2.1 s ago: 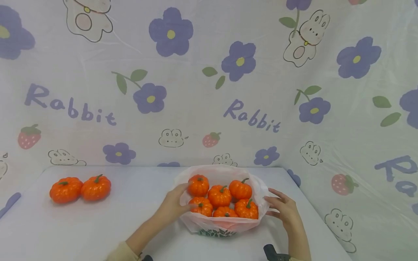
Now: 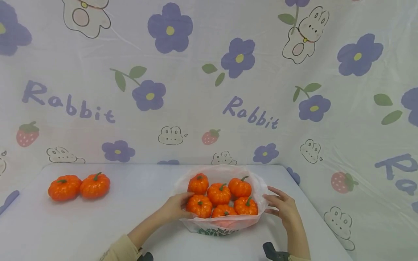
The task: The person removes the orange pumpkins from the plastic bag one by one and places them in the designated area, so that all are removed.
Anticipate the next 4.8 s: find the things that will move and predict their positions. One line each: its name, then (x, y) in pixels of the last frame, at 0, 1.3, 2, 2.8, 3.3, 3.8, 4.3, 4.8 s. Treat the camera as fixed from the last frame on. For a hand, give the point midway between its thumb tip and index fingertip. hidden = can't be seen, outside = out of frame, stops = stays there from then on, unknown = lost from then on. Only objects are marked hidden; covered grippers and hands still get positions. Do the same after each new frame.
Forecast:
small orange pumpkin: (200, 206) (200, 206) (198, 201) (179, 184) (166, 179) (152, 180) (137, 181) (130, 182)
left hand: (200, 199) (202, 198) (200, 193) (183, 178) (171, 174) (158, 175) (145, 176) (139, 176)

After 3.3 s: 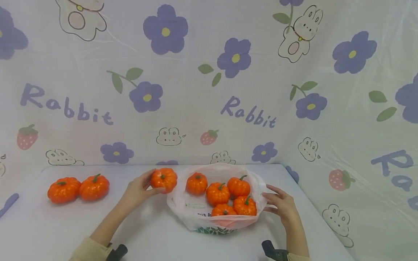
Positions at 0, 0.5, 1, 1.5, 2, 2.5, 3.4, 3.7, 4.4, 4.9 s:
small orange pumpkin: (164, 180) (151, 180) (136, 182) (128, 183) (126, 184) (125, 184) stops
left hand: (169, 175) (156, 175) (143, 177) (138, 177) (134, 178) (133, 179) (132, 177) (130, 177) (139, 171) (158, 171)

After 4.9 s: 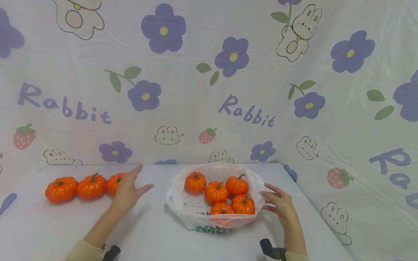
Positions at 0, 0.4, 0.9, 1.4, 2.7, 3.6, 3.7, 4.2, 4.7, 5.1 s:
small orange pumpkin: (222, 211) (222, 211) (222, 211) (222, 211) (222, 211) (223, 215) (223, 215) (222, 213) (215, 209) (205, 201)
left hand: (156, 171) (170, 174) (187, 181) (194, 181) (219, 199) (223, 206) (223, 207) (222, 205) (216, 200) (207, 192)

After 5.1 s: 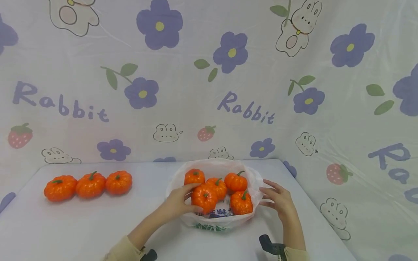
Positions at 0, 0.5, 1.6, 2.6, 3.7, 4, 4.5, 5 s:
small orange pumpkin: (204, 199) (187, 185) (151, 174) (146, 179) stops
left hand: (206, 190) (190, 178) (158, 169) (153, 173) (151, 171) (151, 171) (154, 167) (169, 168)

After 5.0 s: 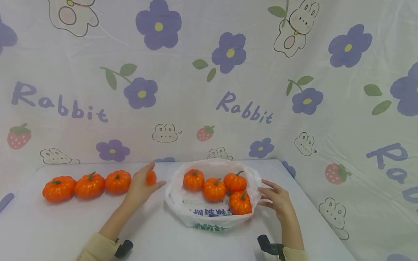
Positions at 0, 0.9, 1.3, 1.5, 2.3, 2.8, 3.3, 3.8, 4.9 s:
left hand: (168, 168) (191, 169) (202, 171) (205, 172) (213, 176) (217, 178) stops

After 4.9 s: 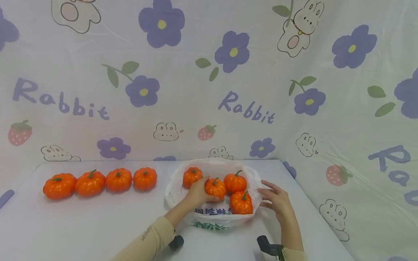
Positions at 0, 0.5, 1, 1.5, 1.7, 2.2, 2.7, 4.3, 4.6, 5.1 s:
small orange pumpkin: (215, 189) (215, 193) (205, 190) (194, 186) (186, 184) (162, 181) (131, 184) hidden (46, 210) (47, 210)
left hand: (218, 181) (217, 184) (210, 183) (198, 178) (192, 177) (171, 175) (143, 178) unknown

